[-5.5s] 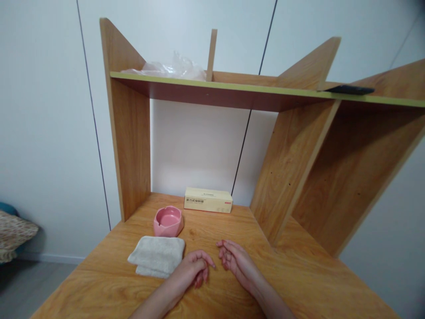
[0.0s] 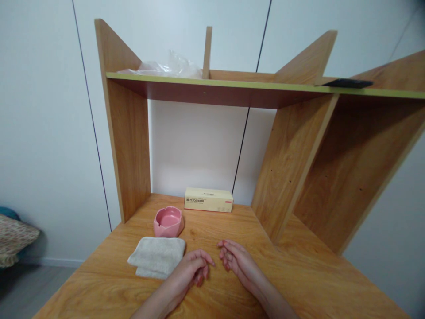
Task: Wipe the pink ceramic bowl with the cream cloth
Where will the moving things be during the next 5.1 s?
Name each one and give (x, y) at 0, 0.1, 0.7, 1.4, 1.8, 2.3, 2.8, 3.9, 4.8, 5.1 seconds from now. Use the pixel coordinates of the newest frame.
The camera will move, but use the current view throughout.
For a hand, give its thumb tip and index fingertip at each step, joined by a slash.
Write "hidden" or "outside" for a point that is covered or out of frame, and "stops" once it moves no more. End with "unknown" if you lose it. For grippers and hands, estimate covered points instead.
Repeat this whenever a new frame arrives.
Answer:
cream cloth: (157, 256) (157, 256) (157, 256) (157, 256) (157, 256) (157, 256) (157, 256) (155, 258) (250, 257) (235, 248)
left hand: (207, 264)/(212, 264) (207, 264)/(212, 264) (207, 264)/(212, 264) (207, 264)/(213, 264) (207, 264)/(213, 264) (208, 263)/(212, 261) (208, 264)/(213, 264) (179, 213)/(181, 213) unknown
right hand: (223, 241)/(220, 247) (223, 241)/(220, 247) (223, 241)/(220, 247) (222, 241)/(220, 247) (223, 241)/(220, 247) (222, 241)/(219, 247) (223, 241)/(220, 247) (159, 268)/(165, 242) (258, 243)/(258, 242) (238, 228)/(236, 225)

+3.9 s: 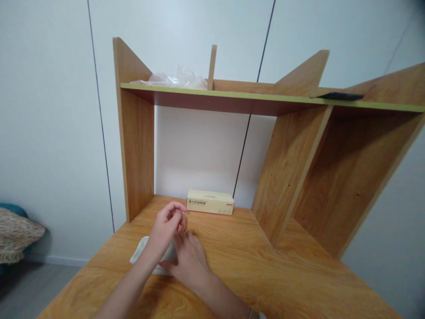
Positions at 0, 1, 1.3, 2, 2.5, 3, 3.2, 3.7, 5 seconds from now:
pink ceramic bowl: hidden hidden (177, 224) (197, 239) (200, 241) (207, 249) (207, 248) hidden (210, 252)
cream cloth: (159, 255) (249, 257) (234, 248) (220, 244) (221, 246) (225, 246) (224, 245) (224, 245) (226, 253)
right hand: (163, 265)/(168, 241) (257, 245)/(257, 244) (238, 229)/(236, 226) (223, 243)/(217, 236) (215, 245)/(220, 237) (221, 243)/(229, 222) (221, 244)/(229, 221) (225, 245)/(227, 219) (225, 246)/(232, 224)

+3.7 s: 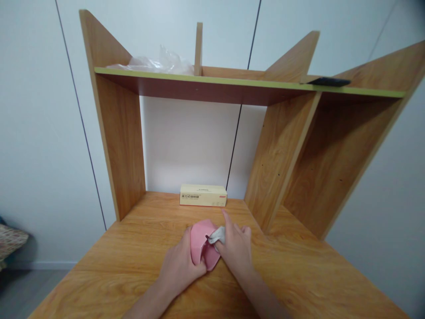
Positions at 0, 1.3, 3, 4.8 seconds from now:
cream cloth: (218, 237) (220, 244) (222, 245) (222, 256)

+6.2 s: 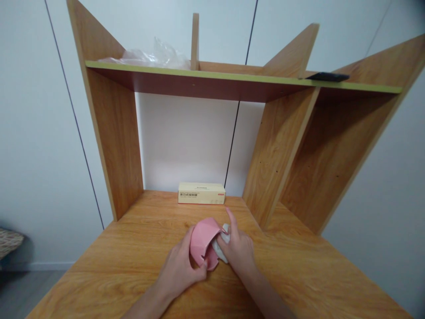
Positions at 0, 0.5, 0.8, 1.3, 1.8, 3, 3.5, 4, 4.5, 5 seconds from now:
pink ceramic bowl: (205, 243) (204, 240) (204, 238) (205, 231) (201, 237) (195, 232) (179, 222) (187, 227) (237, 221) (233, 221)
cream cloth: (222, 244) (221, 251) (219, 252) (219, 250) (221, 256) (224, 242) (225, 265) (197, 286) stops
right hand: (219, 232)/(227, 209) (223, 231)/(227, 211) (217, 234)/(224, 211) (221, 231)/(222, 213) (216, 236)/(219, 216) (224, 228)/(230, 211) (224, 249)/(223, 246) (198, 224)/(199, 216) (246, 219)/(243, 227) (230, 221)/(230, 218)

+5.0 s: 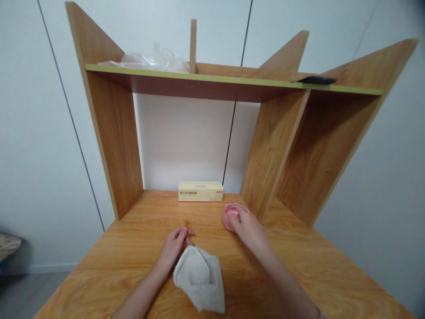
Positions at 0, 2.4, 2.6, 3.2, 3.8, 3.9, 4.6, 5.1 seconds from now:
cream cloth: (200, 278) (246, 287) (229, 279) (207, 272) (240, 250) (247, 246) stops
left hand: (189, 227)/(193, 234) outside/(245, 298) (209, 256)/(212, 250) (183, 242)/(190, 243) (189, 246)/(196, 237) (192, 244)/(196, 235) (177, 224)/(188, 217) (176, 222)/(187, 216)
right hand: (229, 216)/(229, 214) (291, 287)/(298, 289) (250, 251)/(253, 244) (223, 250)/(220, 239) (257, 246)/(260, 229) (265, 241)/(268, 227) (201, 233)/(191, 234) (208, 227)/(193, 233)

